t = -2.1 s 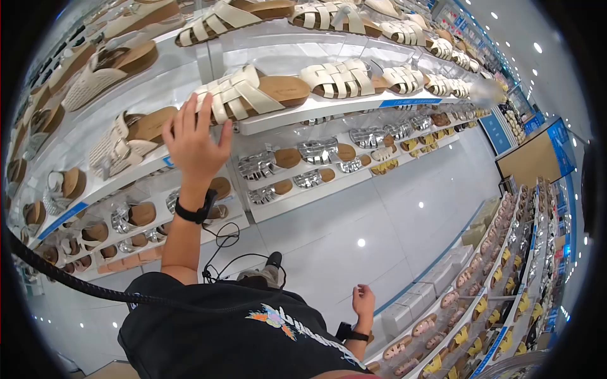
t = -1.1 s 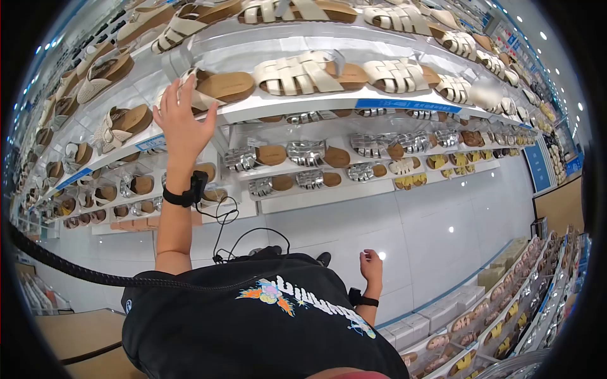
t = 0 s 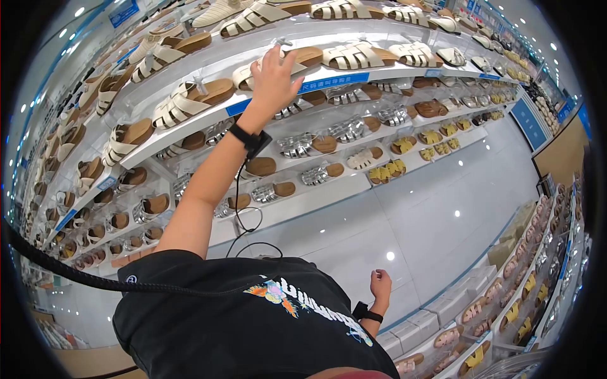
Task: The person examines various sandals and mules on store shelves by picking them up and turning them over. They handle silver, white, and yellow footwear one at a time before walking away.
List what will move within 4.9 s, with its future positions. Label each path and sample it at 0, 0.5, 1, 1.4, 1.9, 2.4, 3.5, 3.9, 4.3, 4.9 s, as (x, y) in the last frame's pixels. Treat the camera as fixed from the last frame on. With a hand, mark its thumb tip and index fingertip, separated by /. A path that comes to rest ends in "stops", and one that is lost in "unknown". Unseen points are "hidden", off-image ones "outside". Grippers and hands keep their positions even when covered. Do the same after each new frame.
left hand: (299, 78)/(291, 52) (297, 76)/(293, 64) (303, 79)/(296, 66) (330, 70)/(315, 59) (329, 68)/(323, 56) (338, 81)/(334, 66) (278, 17)/outside (268, 25)/(269, 1) (263, 29)/(264, 7) (274, 22)/outside
right hand: (374, 272)/(378, 271) (377, 273)/(380, 272) (380, 270)/(383, 269) (381, 267)/(384, 267) (378, 276)/(382, 276) (379, 274)/(382, 274) (401, 216)/(404, 216) (390, 192)/(392, 192) (378, 195)/(380, 193) (393, 193)/(394, 192)

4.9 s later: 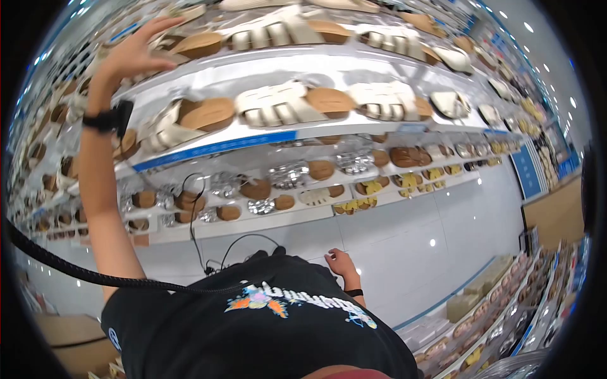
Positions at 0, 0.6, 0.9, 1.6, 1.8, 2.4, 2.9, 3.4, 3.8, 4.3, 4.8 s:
left hand: (166, 67)/(182, 19) (348, 144)/(361, 114) (347, 142)/(356, 108) (413, 141)/(432, 114) (412, 139)/(431, 113) (403, 131)/(420, 110) (408, 131)/(418, 110) (406, 131)/(416, 111) (407, 131)/(417, 109) (410, 133)/(420, 109) (440, 104)/(431, 77)
right hand: (326, 255)/(331, 251) (379, 269)/(381, 266) (388, 279)/(390, 276) (403, 283)/(403, 281) (404, 284)/(404, 283) (418, 245)/(417, 242) (475, 115)/(472, 103) (421, 48)/(420, 49) (422, 48)/(422, 47) (416, 50)/(405, 40) (489, 60)/(481, 55)

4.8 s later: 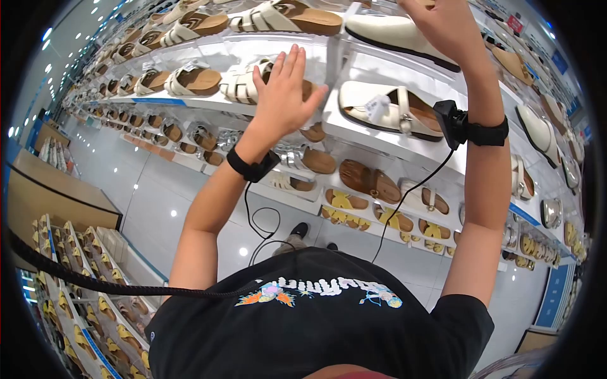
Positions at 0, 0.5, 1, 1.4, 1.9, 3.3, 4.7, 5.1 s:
left hand: (321, 90)/(299, 51) (357, 104)/(336, 62) (374, 125)/(366, 84) (374, 126)/(361, 85) (370, 123)/(350, 78) (358, 118)/(349, 81) (345, 118)/(344, 85) (352, 155)/(339, 118)
right hand: outside (433, 68)/(434, 30) (433, 64)/(439, 45) (448, 55)/(464, 36) (432, 141)/(436, 131) (427, 146)/(444, 124) (426, 149)/(442, 133) (456, 177)/(475, 165)

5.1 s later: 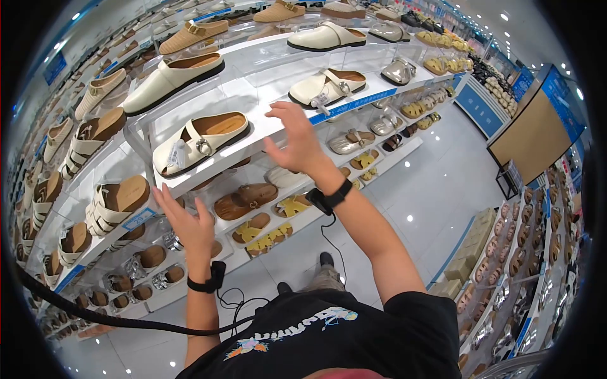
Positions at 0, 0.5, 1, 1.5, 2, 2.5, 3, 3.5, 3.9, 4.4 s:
left hand: (194, 200)/(163, 184) (294, 136)/(277, 109) (320, 55)/(303, 32) (320, 50)/(294, 31) (315, 49)/(295, 30) (334, 101)/(307, 80) (327, 103)/(305, 83) (329, 101)/(305, 81) (341, 80)/(322, 62) (407, 82)/(391, 63)
right hand: (269, 138)/(272, 116) (375, 74)/(376, 67) (364, 44)/(367, 30) (359, 42)/(362, 28) (360, 41)/(364, 29) (364, 86)/(363, 78) (368, 89)/(370, 77) (380, 95)/(383, 77) (415, 75)/(417, 65) (416, 74)/(412, 60)

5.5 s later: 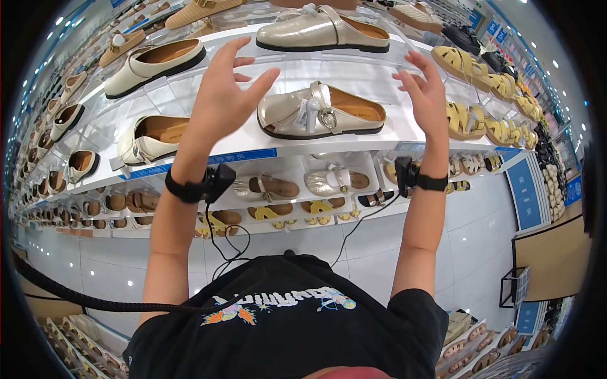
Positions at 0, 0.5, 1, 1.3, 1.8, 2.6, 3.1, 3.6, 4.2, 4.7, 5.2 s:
left hand: (274, 76)/(251, 40) (284, 64)/(254, 38) (279, 64)/(252, 37) (237, 152)/(227, 120) (259, 255)/(258, 249) (385, 297)/(382, 285) (433, 284)/(429, 273) (489, 191)/(488, 181) (513, 118)/(507, 97) (507, 105)/(500, 88) (524, 150)/(523, 138)
right hand: (399, 73)/(408, 54) (388, 62)/(392, 37) (387, 71)/(393, 48) (438, 153)/(437, 147) (404, 302)/(401, 304) (392, 344)/(388, 343) (423, 321)/(420, 321) (530, 228)/(528, 227) (515, 104)/(516, 92) (525, 107)/(516, 98) (537, 169)/(533, 162)

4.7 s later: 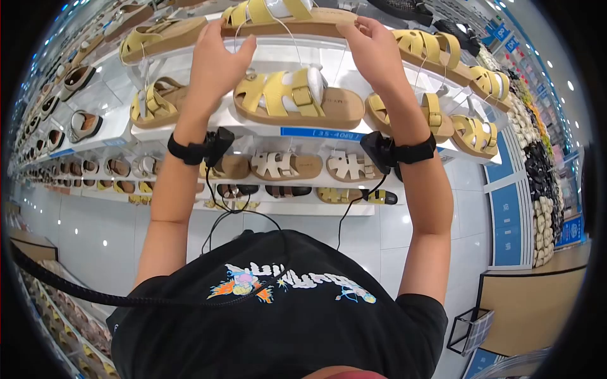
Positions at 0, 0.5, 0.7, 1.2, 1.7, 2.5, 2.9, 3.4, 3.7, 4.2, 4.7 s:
left hand: (253, 40)/(227, 21) (200, 126)/(193, 99) (221, 223)/(222, 213) outside/(288, 368) outside (218, 319)/(226, 319) (243, 318)/(252, 314) (311, 313)/(314, 313) (318, 314)/(317, 314) (327, 328)/(327, 325) (342, 318)/(343, 316)
right hand: (346, 25)/(353, 22) (404, 189)/(385, 167) (358, 213)/(354, 206) (325, 297)/(330, 298) (329, 313)/(337, 313) (304, 273)/(308, 273) (290, 244)/(295, 242) (282, 265)/(284, 263) (274, 279)/(275, 277) (263, 306)/(266, 307) (274, 324)/(273, 320)

